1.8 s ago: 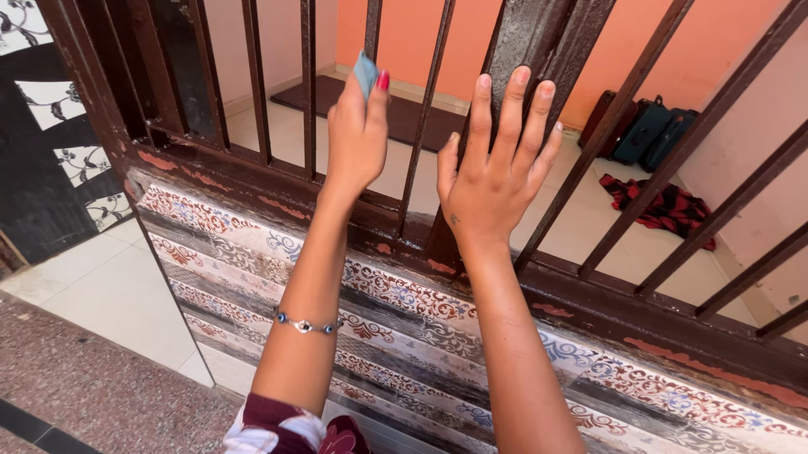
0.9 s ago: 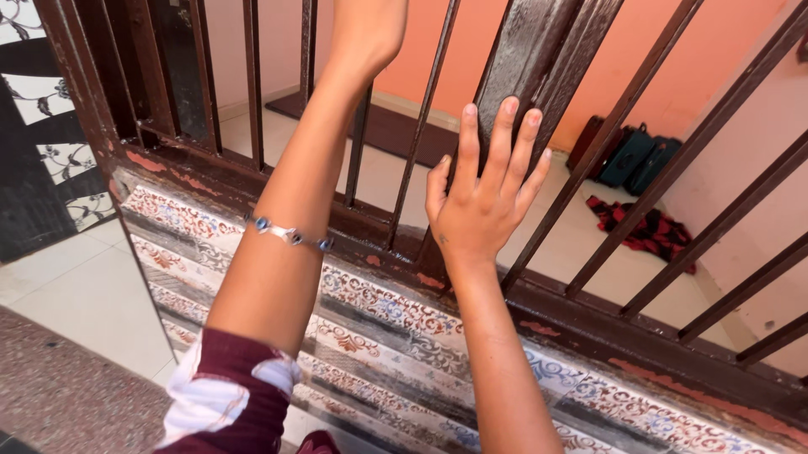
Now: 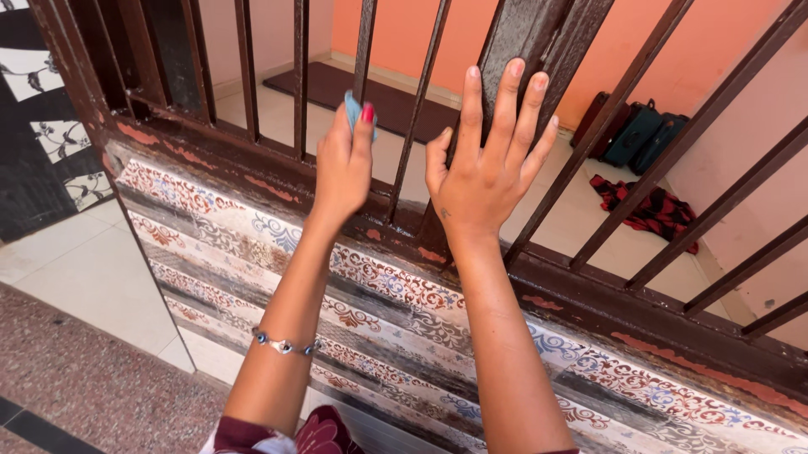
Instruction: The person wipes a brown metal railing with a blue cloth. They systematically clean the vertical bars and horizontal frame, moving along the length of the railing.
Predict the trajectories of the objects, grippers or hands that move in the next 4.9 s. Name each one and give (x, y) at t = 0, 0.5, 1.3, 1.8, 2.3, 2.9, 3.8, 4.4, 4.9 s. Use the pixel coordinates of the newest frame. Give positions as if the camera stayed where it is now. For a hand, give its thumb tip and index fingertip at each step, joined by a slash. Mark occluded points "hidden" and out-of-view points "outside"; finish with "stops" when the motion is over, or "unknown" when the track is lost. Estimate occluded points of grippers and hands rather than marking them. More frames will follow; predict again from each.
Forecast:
blue cloth: (355, 112) (354, 115) (353, 119) (230, 13) outside (312, 76) outside (322, 31) (319, 116)
left hand: (367, 104)/(366, 116) outside (367, 114)/(365, 128) (258, 39)/outside outside (306, 62)/(315, 67) outside outside/(317, 23) (297, 81)/(309, 99)
right hand: (456, 131)/(474, 69) (462, 132)/(476, 71) (454, 139)/(471, 82) (452, 139)/(465, 84) (451, 135)/(446, 111) (448, 137)/(442, 134) (445, 147)/(446, 154) (441, 153)/(441, 158) (440, 156)/(440, 157)

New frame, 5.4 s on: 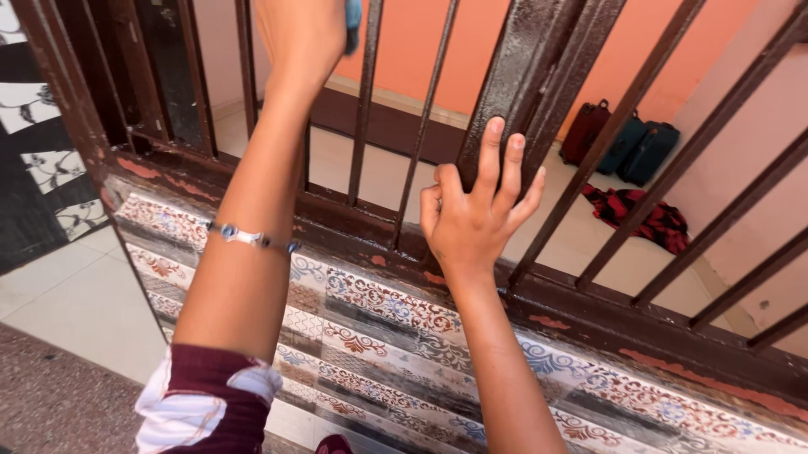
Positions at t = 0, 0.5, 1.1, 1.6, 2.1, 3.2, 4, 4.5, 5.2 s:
blue cloth: (352, 23) (327, 122) (333, 188) (303, 103) (267, 2) hidden (268, 172) outside (217, 99)
left hand: outside/(321, 2) (315, 102)/(301, 89) (296, 191)/(313, 147) outside (265, 10)/(251, 18) unknown
right hand: (445, 180)/(445, 182) (446, 183)/(445, 187) (444, 194)/(439, 195) (326, 110)/(331, 68) (332, 114)/(341, 122) (328, 118)/(339, 131) (328, 121)/(341, 133) stops

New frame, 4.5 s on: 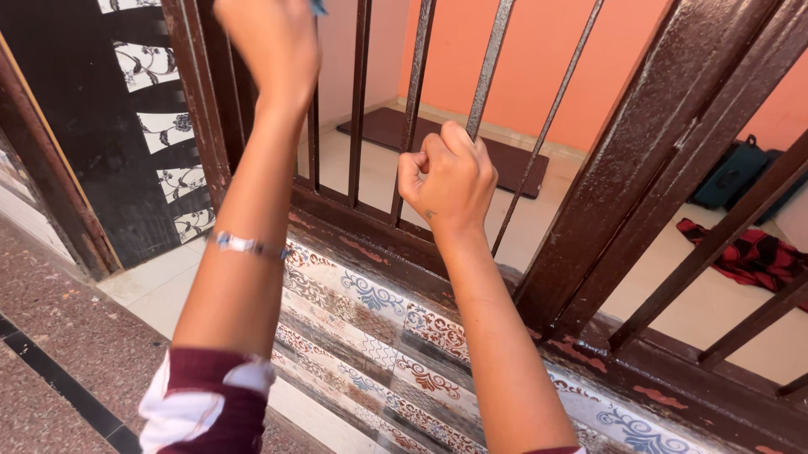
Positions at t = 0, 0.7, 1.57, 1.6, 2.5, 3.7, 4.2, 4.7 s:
blue cloth: (318, 6) (317, 125) (329, 55) (329, 62) (316, 156) (302, 184) (289, 147) (273, 101)
left hand: outside (315, 126)/(316, 125) outside/(322, 3) outside/(322, 6) (315, 165)/(314, 159) (268, 216)/(292, 177) (283, 210)/(304, 184) (251, 122)/(250, 76)
right hand: (424, 154)/(434, 167) (424, 154)/(433, 169) (426, 159)/(436, 173) (426, 159)/(436, 174) (424, 161)/(432, 177) (424, 161)/(433, 178) (423, 164)/(433, 179) (393, 153)/(403, 136)

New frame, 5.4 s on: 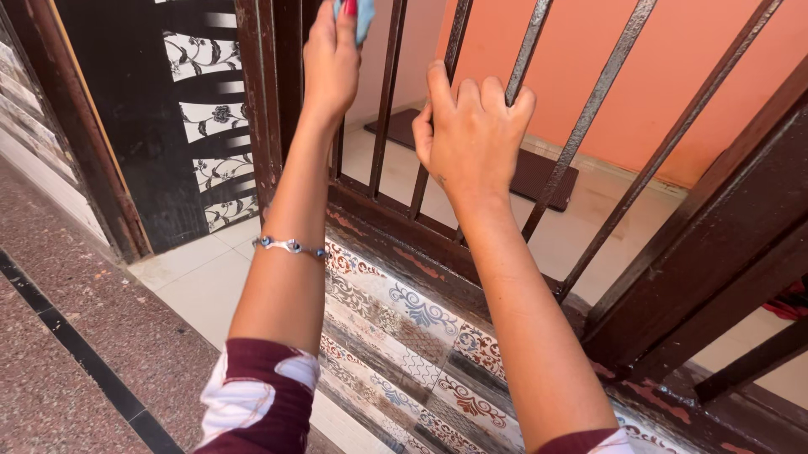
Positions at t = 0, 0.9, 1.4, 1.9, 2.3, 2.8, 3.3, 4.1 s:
blue cloth: (359, 18) (350, 106) (350, 112) (341, 137) outside (355, 145) (332, 174) (328, 28)
left hand: (346, 9)/(351, 16) (340, 94)/(341, 113) (340, 103)/(344, 120) (336, 146)/(329, 103) outside (347, 128)/(345, 128) (304, 176)/(333, 149) (321, 1)/(316, 6)
right hand: (433, 105)/(442, 63) (432, 100)/(438, 67) (434, 102)/(438, 83) (433, 100)/(440, 76) (439, 107)/(444, 78) (438, 103)/(445, 74) (438, 103)/(444, 84) (445, 106)/(451, 93)

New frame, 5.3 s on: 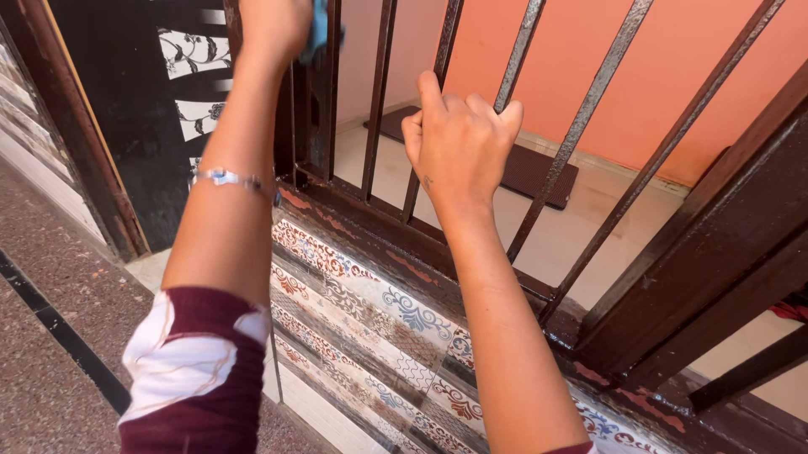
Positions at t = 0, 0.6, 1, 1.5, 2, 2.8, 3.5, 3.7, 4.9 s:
blue cloth: hidden (302, 165) (264, 144) (273, 157) (291, 172) (319, 196) (435, 241) (487, 268) (357, 199)
right hand: (429, 108)/(433, 91) (427, 109)/(430, 90) (426, 105)/(427, 82) (430, 106)/(432, 88) (430, 113)/(435, 101) (417, 156)/(415, 144) (689, 223)/(689, 215) stops

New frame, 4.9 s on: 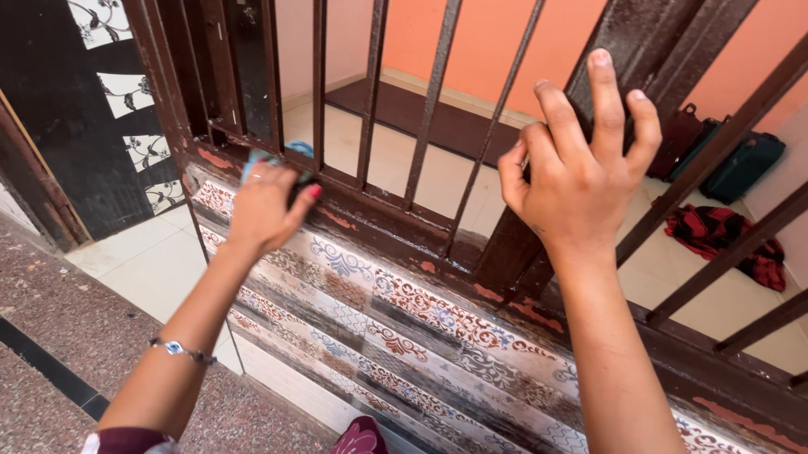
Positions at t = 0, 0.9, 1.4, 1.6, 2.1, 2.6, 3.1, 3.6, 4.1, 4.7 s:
blue cloth: (275, 161) (328, 192) (281, 142) (348, 187) (426, 246) (464, 242) (459, 282) (587, 296) (495, 375) (492, 387)
left hand: (315, 185)/(295, 179) (349, 235)/(343, 197) (286, 162)/(277, 161) (358, 223)/(347, 199) (425, 277)/(443, 256) (450, 277)/(469, 249) (440, 304)/(472, 273) (415, 238)/(497, 245) (390, 250)/(525, 263) (404, 269)/(530, 292)
right hand: (544, 150)/(545, 147) (539, 152)/(544, 155) (539, 146)/(547, 147) (540, 147)/(545, 149) (546, 160)/(552, 161) (539, 158)/(545, 158) (484, 304)/(503, 246) (607, 291)/(585, 282) (474, 340)/(472, 321) (475, 344)/(469, 329)

